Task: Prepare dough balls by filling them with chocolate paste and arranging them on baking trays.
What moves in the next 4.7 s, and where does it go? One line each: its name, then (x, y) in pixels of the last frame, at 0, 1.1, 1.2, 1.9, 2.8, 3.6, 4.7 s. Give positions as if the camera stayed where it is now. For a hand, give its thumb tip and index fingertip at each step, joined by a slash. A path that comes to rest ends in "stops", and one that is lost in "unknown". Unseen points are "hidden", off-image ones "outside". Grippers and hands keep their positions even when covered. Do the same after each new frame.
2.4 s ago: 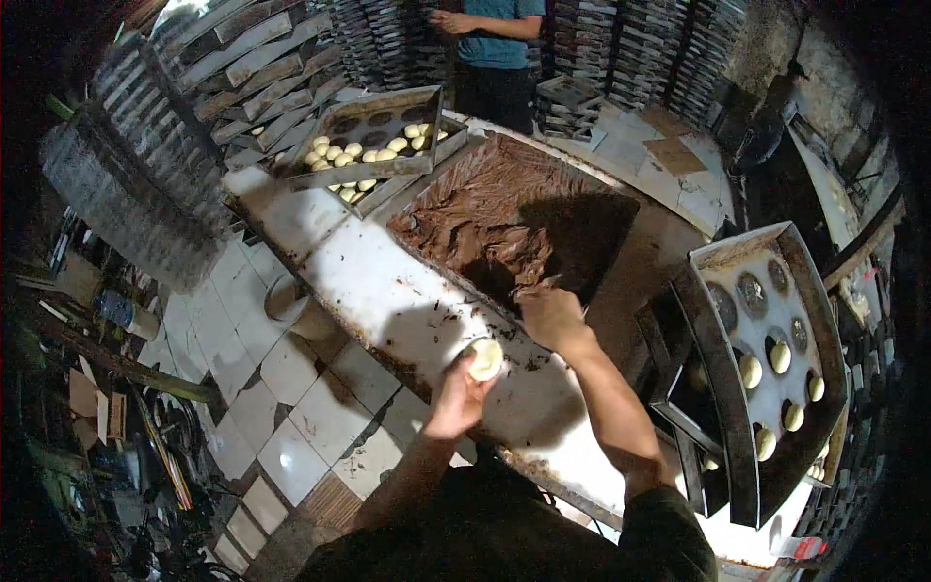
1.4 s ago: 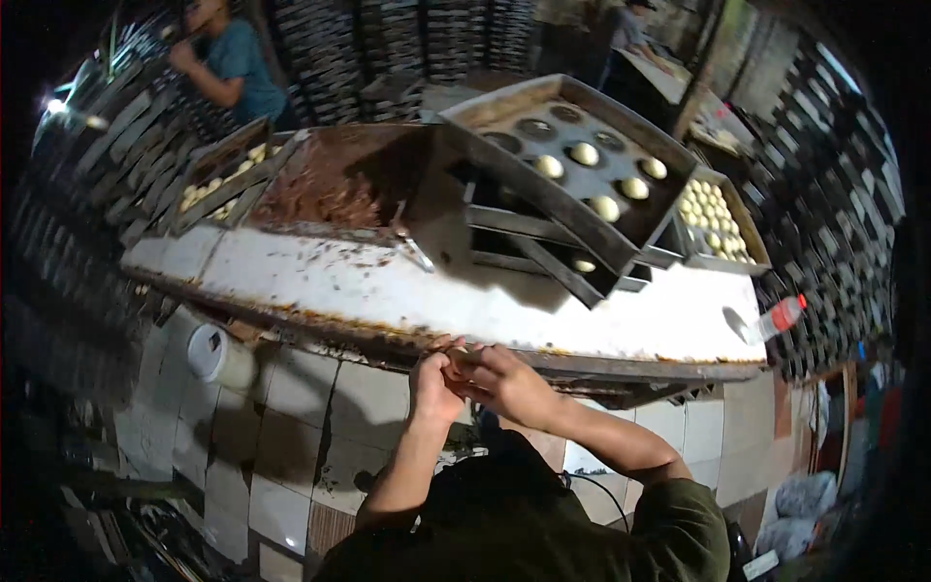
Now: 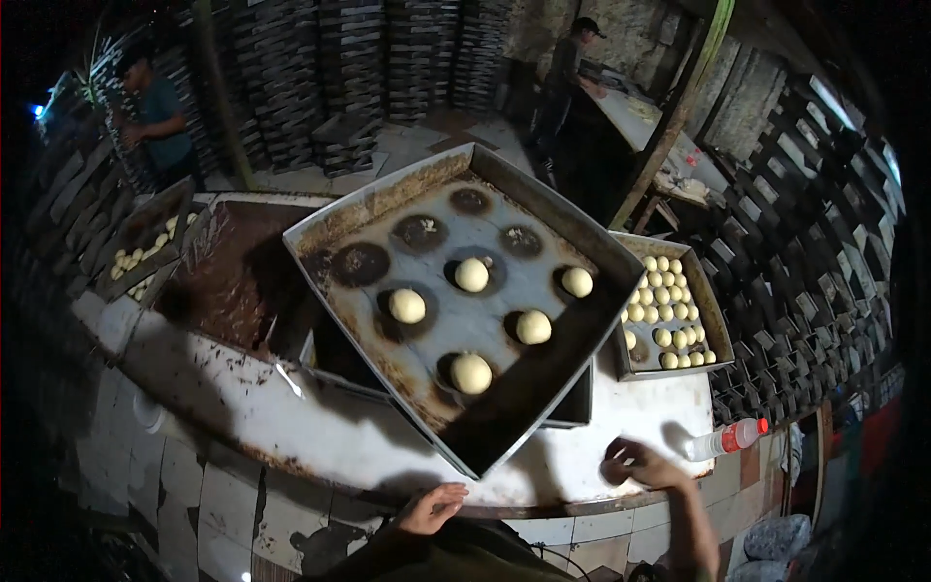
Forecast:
metal spoon: (287, 377) (287, 377) (287, 377) (259, 372) (295, 355) (274, 380) (274, 380)
pale dough ball: (614, 470) (518, 239) stops
pale dough ball: hidden (536, 479) (500, 507) (265, 452) (225, 363) (468, 503) hidden
left hand: (457, 506)/(461, 487) (487, 503)/(517, 498) (472, 503)/(497, 501) (276, 460)/(274, 452) (198, 376)/(209, 360) (460, 506)/(472, 484) (468, 510)/(480, 497)
right hand: (617, 474)/(612, 456) (556, 460)/(569, 453) (521, 505)/(530, 495) (272, 382)/(276, 377) (311, 386)/(306, 364) (475, 522)/(479, 510) (591, 458)/(594, 455)

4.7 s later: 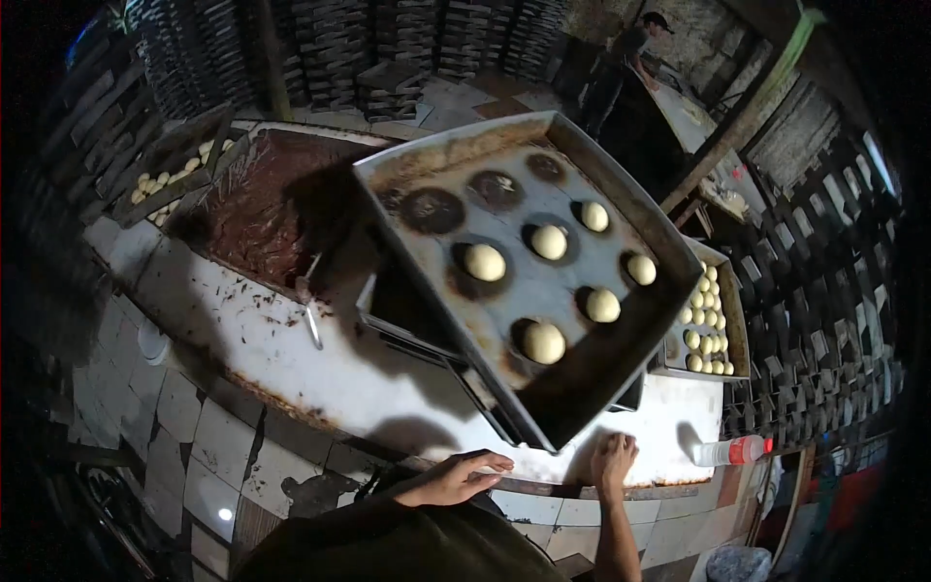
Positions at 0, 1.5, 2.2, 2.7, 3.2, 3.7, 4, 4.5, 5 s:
metal spoon: (310, 316) (310, 316) (319, 290) (268, 259) (315, 289) (323, 308) stops
pale dough ball: hidden (614, 420) (274, 415) (255, 317) (200, 327) (346, 441) (543, 472) (631, 446) (586, 483)
left hand: (494, 481)/(507, 469) (502, 477)/(521, 465) (276, 418)/(272, 400) (248, 319)/(261, 311) (185, 343)/(195, 314) (343, 434)/(355, 429) (536, 487)/(550, 459) (629, 433)/(638, 437) (586, 453)/(597, 455)
right hand: (608, 444)/(610, 442) (626, 419)/(617, 416) (339, 299)/(343, 297) (286, 267)/(292, 269) (333, 323)/(333, 304) (350, 472)/(353, 458) (548, 488)/(555, 476) (651, 468)/(676, 447) (589, 510)/(603, 510)

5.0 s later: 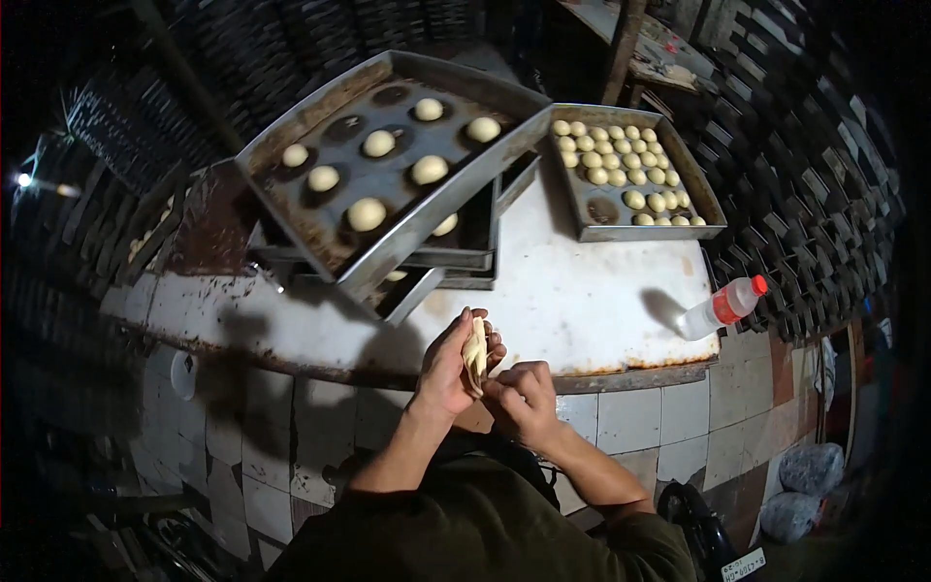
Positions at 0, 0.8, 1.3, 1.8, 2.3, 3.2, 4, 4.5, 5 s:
pale dough ball: (474, 352) (441, 389) (544, 346) (560, 317) hidden hidden (342, 129) stops
pale dough ball: hidden hidden hidden hidden hidden hidden (596, 167) (391, 425) (266, 428)
left hand: (467, 318)/(486, 321) (416, 367)/(444, 367) (560, 327)/(574, 321) (590, 325)/(570, 299) (461, 380)/(438, 355) (348, 414)/(352, 396) (395, 373)/(423, 353) (367, 423)/(402, 411) (252, 427)/(260, 407)
right hand: (492, 386)/(498, 381) (441, 422)/(430, 399) (571, 366)/(577, 346) (600, 324)/(603, 314) (583, 319)/(584, 323) (332, 116)/(345, 116) (585, 180)/(584, 173) (421, 444)/(412, 427) (270, 355)/(272, 350)

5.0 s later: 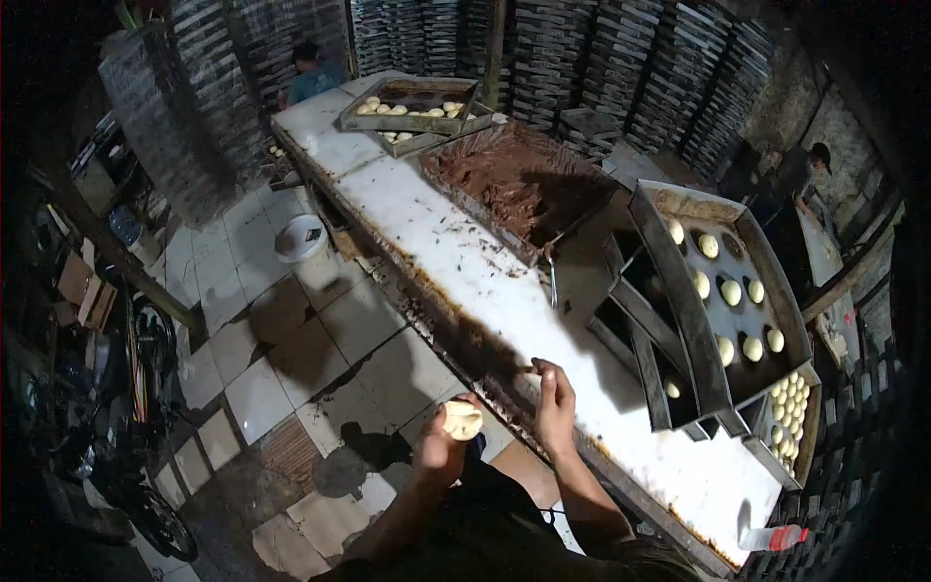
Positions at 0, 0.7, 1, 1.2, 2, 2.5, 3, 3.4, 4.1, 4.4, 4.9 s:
metal spoon: (550, 279) (547, 236) (535, 249) (535, 234) (549, 295) stops
pale dough ball: (463, 420) (509, 305) (475, 277) (475, 256) (496, 332) (540, 440) (700, 489) (728, 412) (745, 282) (744, 244) (738, 248)
left hand: (447, 408)/(472, 396) (500, 321)/(513, 305) (470, 276)/(483, 273) (464, 255)/(480, 253) (488, 324)/(508, 311) (539, 434)/(547, 423) (706, 497)/(712, 476) (660, 485)/(665, 456) (491, 396)/(473, 393) (500, 415)/(482, 402) (519, 399)/(501, 392)
right hand: (548, 371)/(536, 361) (549, 260)/(551, 256) (552, 256)/(553, 255) (546, 242)/(549, 243) (515, 300)/(506, 314) (552, 445)/(559, 428) (712, 509)/(719, 502) (692, 501)/(693, 495) (829, 373)/(821, 373) (735, 243)/(738, 234) (803, 392)/(803, 393)

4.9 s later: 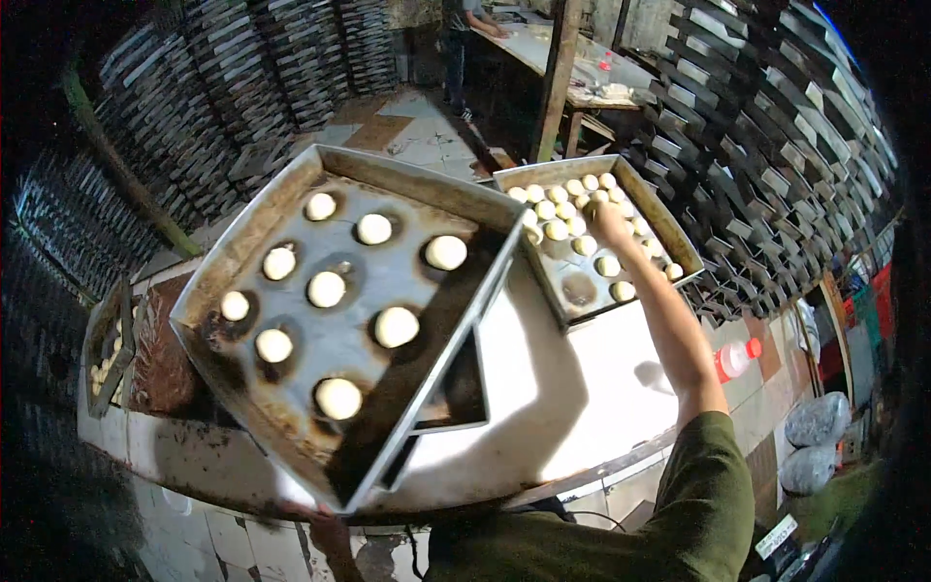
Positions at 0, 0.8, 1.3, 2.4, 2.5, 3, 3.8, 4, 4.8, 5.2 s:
metal spoon: (245, 439) (245, 439) (249, 424) (192, 429) (193, 434) (232, 438) stops
pale dough ball: (594, 212) outside (284, 548) (180, 447) (170, 439) (231, 497) (409, 562) (477, 468) (505, 494) (518, 505)
left hand: (327, 508)/(316, 511) (371, 579)/(372, 561) (280, 547)/(274, 532) (177, 453)/(185, 442) (166, 445)/(172, 435) (225, 501)/(224, 480) (395, 548)/(403, 539) (485, 474)/(480, 454) (412, 534)/(421, 522) (411, 540)/(434, 531)
right hand: (576, 209)/(579, 206) outside (264, 433)/(263, 417) (201, 427)/(202, 429) (216, 447)/(203, 439) (237, 463)/(240, 466) (423, 573)/(420, 566) (514, 480)/(514, 471) (542, 429)/(544, 420) (516, 496)/(510, 492)

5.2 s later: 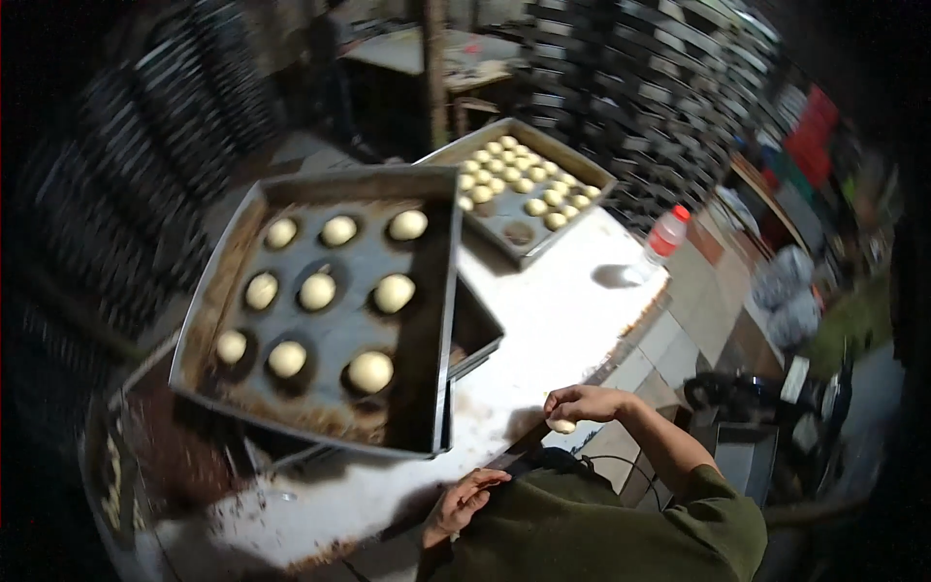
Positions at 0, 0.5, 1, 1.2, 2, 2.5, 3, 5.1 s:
pale dough ball: (561, 423) (698, 363) (615, 265) (620, 265) (652, 267) hidden hidden (365, 226)
square metal baking tray: hidden (603, 254) (603, 254) (603, 254) (630, 252) (756, 194) (653, 76) (308, 294)
left hand: (489, 496)/(504, 478) (603, 416)/(599, 421) (611, 391)/(608, 399) (608, 404)/(606, 411) (601, 410)/(600, 413) (580, 412)/(583, 410) (529, 458)/(536, 451) (496, 462)/(501, 449)
right hand: (556, 417)/(548, 418) (694, 355)/(691, 356) (617, 271)/(613, 267) (622, 271)/(624, 264) (654, 294)/(648, 295) (729, 245)/(718, 246) (710, 176)/(693, 171) (355, 191)/(341, 189)

